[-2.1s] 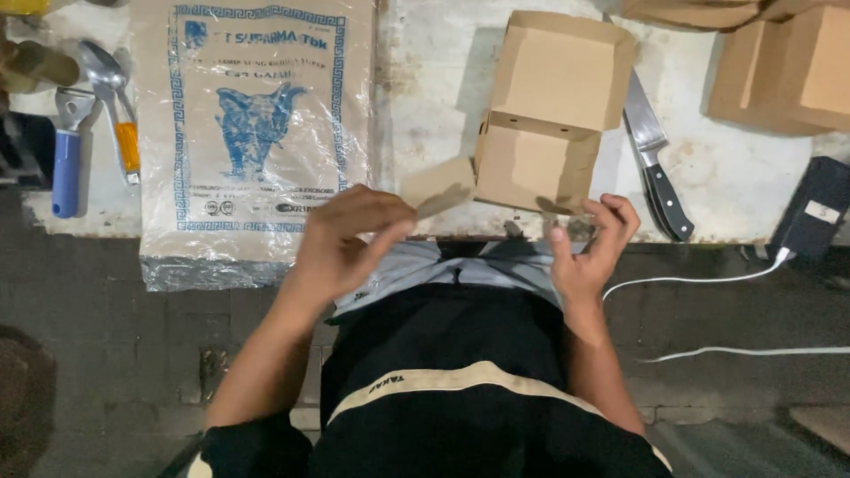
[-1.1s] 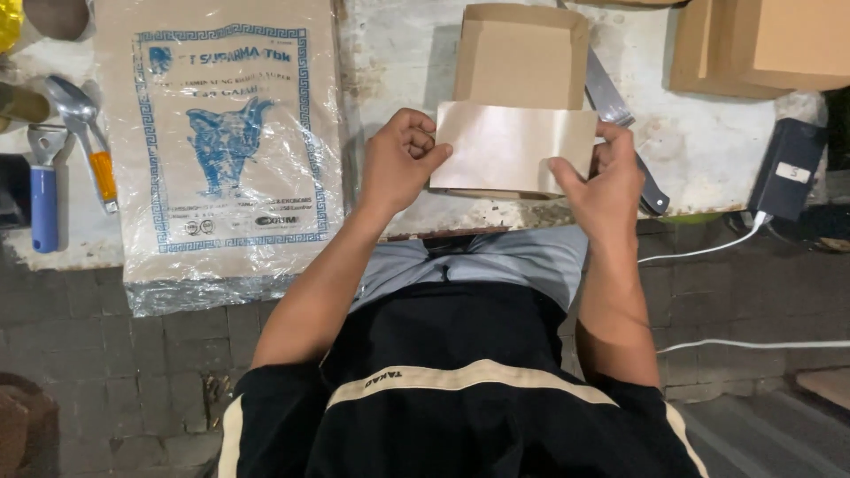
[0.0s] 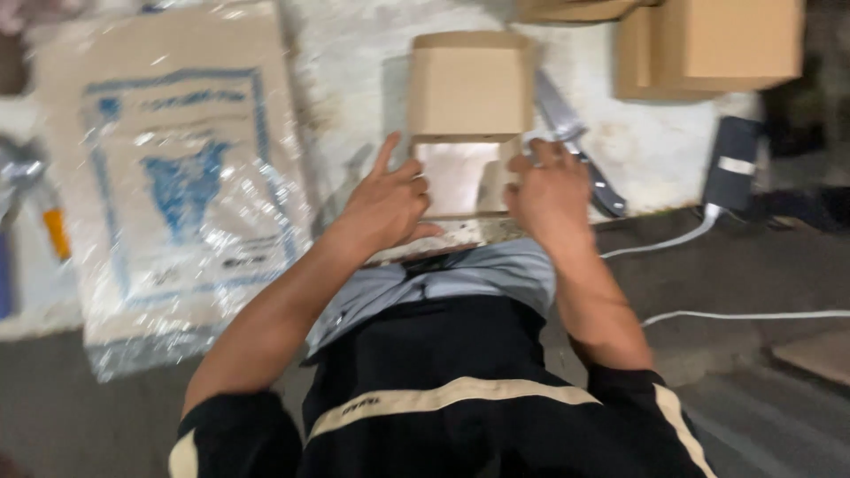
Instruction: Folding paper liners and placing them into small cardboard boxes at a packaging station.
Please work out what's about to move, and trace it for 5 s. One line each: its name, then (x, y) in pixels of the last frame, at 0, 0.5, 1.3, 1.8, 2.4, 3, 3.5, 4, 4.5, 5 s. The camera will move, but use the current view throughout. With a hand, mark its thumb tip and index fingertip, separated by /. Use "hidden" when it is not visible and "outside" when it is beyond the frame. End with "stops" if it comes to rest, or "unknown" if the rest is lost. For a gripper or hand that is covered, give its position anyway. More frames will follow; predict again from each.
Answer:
small cardboard clamshell box: (467, 129) (467, 129) (479, 128) (475, 169) (462, 174) (420, 156) outside outside outside outside
left hand: (438, 230)/(419, 202) (447, 215)/(417, 200) (417, 96)/(417, 64) (410, 187)/(433, 179) (441, 220)/(435, 185) (424, 185)/(451, 157) outside (247, 36)/outside (275, 352)/(259, 350) (228, 328)/(213, 315)
right hand: (512, 190)/(512, 170) (498, 200)/(506, 180) (499, 214)/(557, 162) (506, 203)/(570, 156) (502, 226)/(546, 181) (498, 225)/(540, 174) (502, 210)/(512, 188) (503, 209)/(502, 194) (489, 207)/(492, 201) (488, 218)/(486, 209)

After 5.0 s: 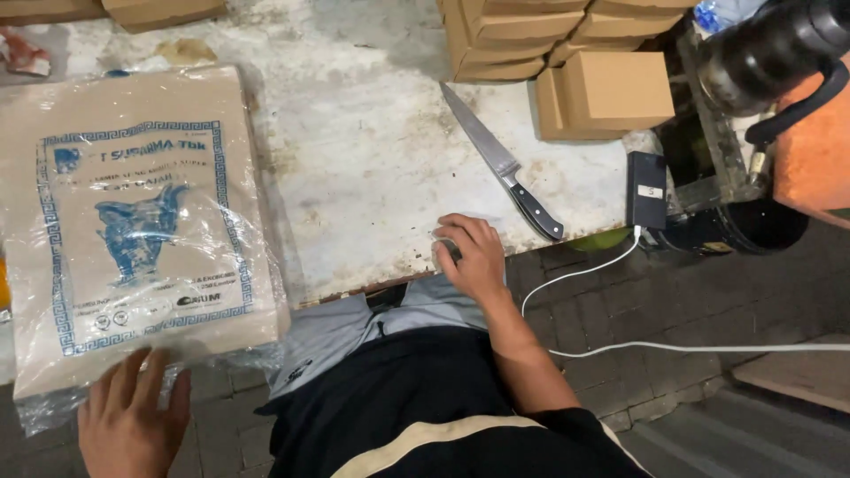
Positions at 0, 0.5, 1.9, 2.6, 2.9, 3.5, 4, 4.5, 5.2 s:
large brown paper sheet: hidden hidden hidden (187, 415) (164, 395) (77, 315) (436, 209) (427, 225) (485, 150)
left hand: (179, 369)/(163, 356) (155, 369)/(174, 362) (192, 374)/(149, 387) (192, 469)/(196, 458) unknown
right hand: (438, 242)/(435, 234) (439, 242)/(436, 236) (255, 439)/(209, 433) (262, 377)/(232, 346) (255, 333)/(233, 297) (251, 469)/(209, 439) (507, 238)/(450, 216) (489, 227)/(497, 193) (569, 202)/(577, 192)

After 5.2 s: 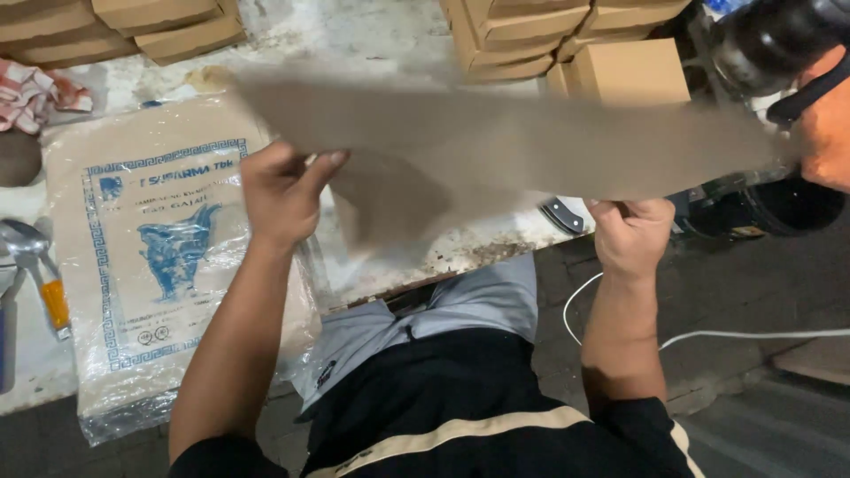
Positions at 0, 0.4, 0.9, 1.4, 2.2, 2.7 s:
large brown paper sheet: (498, 146) (457, 256) (425, 232) (415, 199) stops
left hand: (328, 167)/(342, 147) (344, 244)/(362, 253) (335, 266)/(350, 267) (341, 251)/(321, 237) (328, 263)/(331, 241) (330, 256)/(333, 218)
right hand: (584, 192)/(592, 181) (539, 227)/(537, 210) (506, 252)/(500, 243) (512, 219)/(515, 222) (503, 217)/(513, 220) (502, 218)/(514, 222)

